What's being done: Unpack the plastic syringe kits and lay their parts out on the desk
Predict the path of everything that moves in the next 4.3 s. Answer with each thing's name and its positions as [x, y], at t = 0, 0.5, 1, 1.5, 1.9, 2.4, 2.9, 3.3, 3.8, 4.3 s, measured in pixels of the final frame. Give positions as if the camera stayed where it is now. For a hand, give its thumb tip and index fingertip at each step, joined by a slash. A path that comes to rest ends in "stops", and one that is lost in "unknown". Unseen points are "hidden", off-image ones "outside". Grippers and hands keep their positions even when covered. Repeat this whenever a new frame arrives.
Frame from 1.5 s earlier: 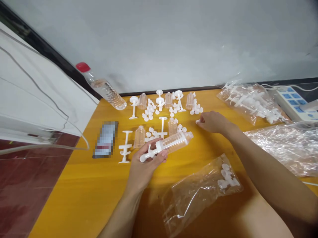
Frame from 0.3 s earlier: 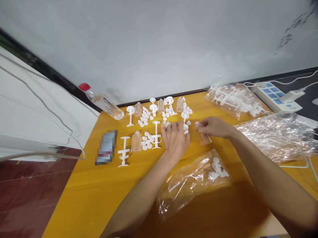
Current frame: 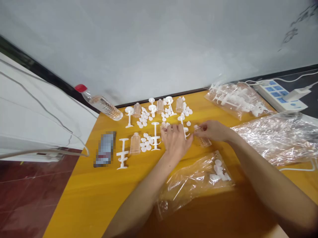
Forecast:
white syringe plunger: [183, 126] [186, 136] [183, 130] [181, 129] stops
clear syringe barrel: [203, 136] [203, 135] [194, 132] [192, 130] [193, 129] [196, 129] [191, 130] [191, 127] stops
left hand: [191, 134]/[182, 130] [190, 121]/[190, 124] [188, 139]/[187, 130] [184, 133]/[184, 128] [181, 130]/[180, 125] [174, 138]/[173, 132] [177, 135]/[178, 132] [179, 128]/[180, 129] [178, 127]/[179, 128] [175, 128]/[176, 127]
right hand: [195, 134]/[205, 136] [197, 131]/[207, 133] [189, 128]/[197, 130] [187, 125]/[195, 124] [188, 124]/[196, 124] [190, 124]/[198, 126] [187, 126]/[196, 130] [188, 125]/[197, 124] [187, 124]/[194, 124] [193, 120]/[200, 123]

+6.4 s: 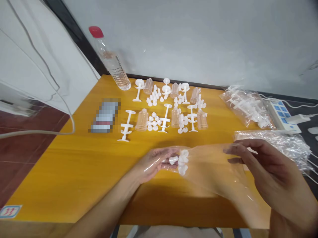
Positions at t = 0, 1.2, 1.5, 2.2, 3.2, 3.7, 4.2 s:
clear plastic kit bag: [204, 167] hidden hidden [274, 157] stops
white nozzle tip: hidden hidden [177, 158] [174, 157] [189, 134] [207, 124] hidden
white nozzle tip: hidden hidden [186, 153] [186, 153] [188, 162] [215, 145] hidden
left hand: [174, 151]/[180, 152] [182, 162]/[185, 155] [179, 163]/[183, 155] [174, 162]/[179, 154] [192, 137]/[192, 133] [209, 128]/[210, 125] [211, 121]/[212, 117]

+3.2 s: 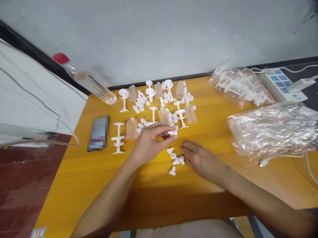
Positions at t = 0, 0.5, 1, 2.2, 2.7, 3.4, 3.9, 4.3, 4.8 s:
white nozzle tip: [172, 133] [191, 118] hidden hidden hidden hidden hidden hidden hidden
white nozzle tip: [181, 160] [203, 138] hidden hidden hidden hidden hidden hidden hidden
white nozzle tip: [170, 151] [170, 151] [170, 151] [178, 138] hidden hidden hidden hidden hidden
white nozzle tip: [173, 156] [173, 156] [173, 156] [192, 134] hidden hidden hidden hidden hidden
white nozzle tip: [176, 161] [176, 161] [176, 161] [176, 161] [176, 161] [178, 158] [217, 121] hidden hidden
white nozzle tip: [172, 171] [172, 171] [172, 171] [172, 171] [172, 171] [167, 171] [209, 129] [207, 120] hidden
left hand: [176, 136]/[177, 131] [193, 121]/[194, 118] [200, 112]/[201, 107] [172, 142]/[176, 143] [200, 121]/[200, 117] [166, 174]/[170, 171] [206, 130]/[210, 128] [206, 121]/[206, 122] [213, 115]/[211, 110]
right hand: [187, 155]/[182, 156] [207, 140]/[202, 139] [206, 112]/[203, 112] [191, 141]/[190, 144] [205, 116]/[202, 116] [187, 160]/[181, 162] [217, 121]/[216, 122] unknown

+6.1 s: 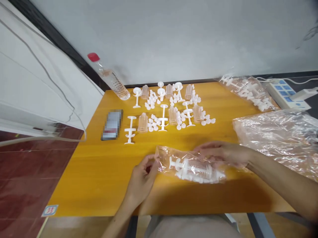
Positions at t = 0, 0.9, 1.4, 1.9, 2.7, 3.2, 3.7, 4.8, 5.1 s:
clear plastic kit bag: [189, 167] [186, 159] [190, 157] [183, 157] [189, 159] stops
white syringe plunger: [179, 165] [179, 156] [180, 156] [154, 156] [165, 133] [168, 131] [172, 142] [165, 135] [166, 133]
clear syringe barrel: [198, 169] [195, 157] [195, 155] [170, 157] [186, 133] [188, 130] [191, 135] [185, 133] [185, 133]
small white syringe tip: hidden [210, 156] [209, 154] [185, 159] [204, 133] [204, 128] [205, 131] [205, 128] [204, 128]
left hand: [160, 160]/[160, 160] [161, 163]/[164, 161] [172, 161]/[176, 153] [140, 156]/[140, 153] [143, 132]/[145, 132] [177, 136]/[169, 128] [182, 146]/[183, 132] [176, 138]/[170, 126] [176, 135]/[171, 127]

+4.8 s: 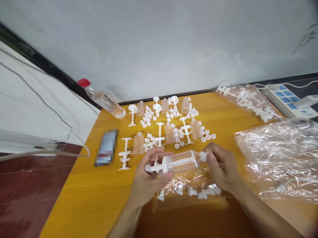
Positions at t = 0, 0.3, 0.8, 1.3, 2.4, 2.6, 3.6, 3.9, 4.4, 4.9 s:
white syringe plunger: [160, 167] [161, 164] [161, 163] [158, 163] [158, 163] [157, 161] [157, 151] [184, 106] [202, 106] [200, 105]
clear syringe barrel: [182, 162] [183, 161] [181, 157] [179, 159] [179, 159] [177, 155] [224, 120] [227, 107] [212, 106] [210, 104]
small white syringe tip: [204, 157] [204, 156] [200, 150] [197, 154] [204, 102] [205, 98] [202, 99] [202, 99] hidden hidden
left hand: [173, 170]/[166, 154] [172, 167]/[167, 154] [173, 170]/[168, 157] [166, 159]/[165, 155] [165, 162]/[162, 154] [166, 160]/[162, 153] [157, 149]/[155, 140] [188, 106]/[183, 105] [201, 102]/[199, 99] [199, 99]/[197, 96]
right hand: [208, 153]/[210, 166] [205, 149]/[217, 164] [204, 145]/[215, 163] [199, 152]/[202, 165] [205, 96]/[215, 101] [205, 100]/[209, 100] [227, 110]/[223, 118] [218, 102]/[225, 108] [204, 103]/[214, 108] [204, 102]/[214, 108]

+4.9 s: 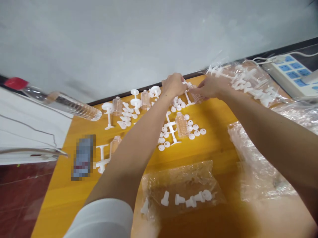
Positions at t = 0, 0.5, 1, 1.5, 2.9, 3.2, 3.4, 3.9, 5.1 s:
white nozzle tip: [145, 208] [145, 208] [145, 208] [145, 208] hidden [204, 95] hidden hidden hidden
white nozzle tip: [165, 199] [165, 199] [165, 199] [165, 199] [165, 199] [165, 199] [165, 199] [165, 199] [133, 201]
left hand: [184, 86]/[183, 82] [183, 76]/[181, 73] [114, 200]/[116, 199] [137, 225]/[140, 219] [189, 140]/[198, 139] [176, 136]/[174, 112] [136, 167]/[135, 156] [126, 200]/[130, 197] [131, 208]/[128, 204]

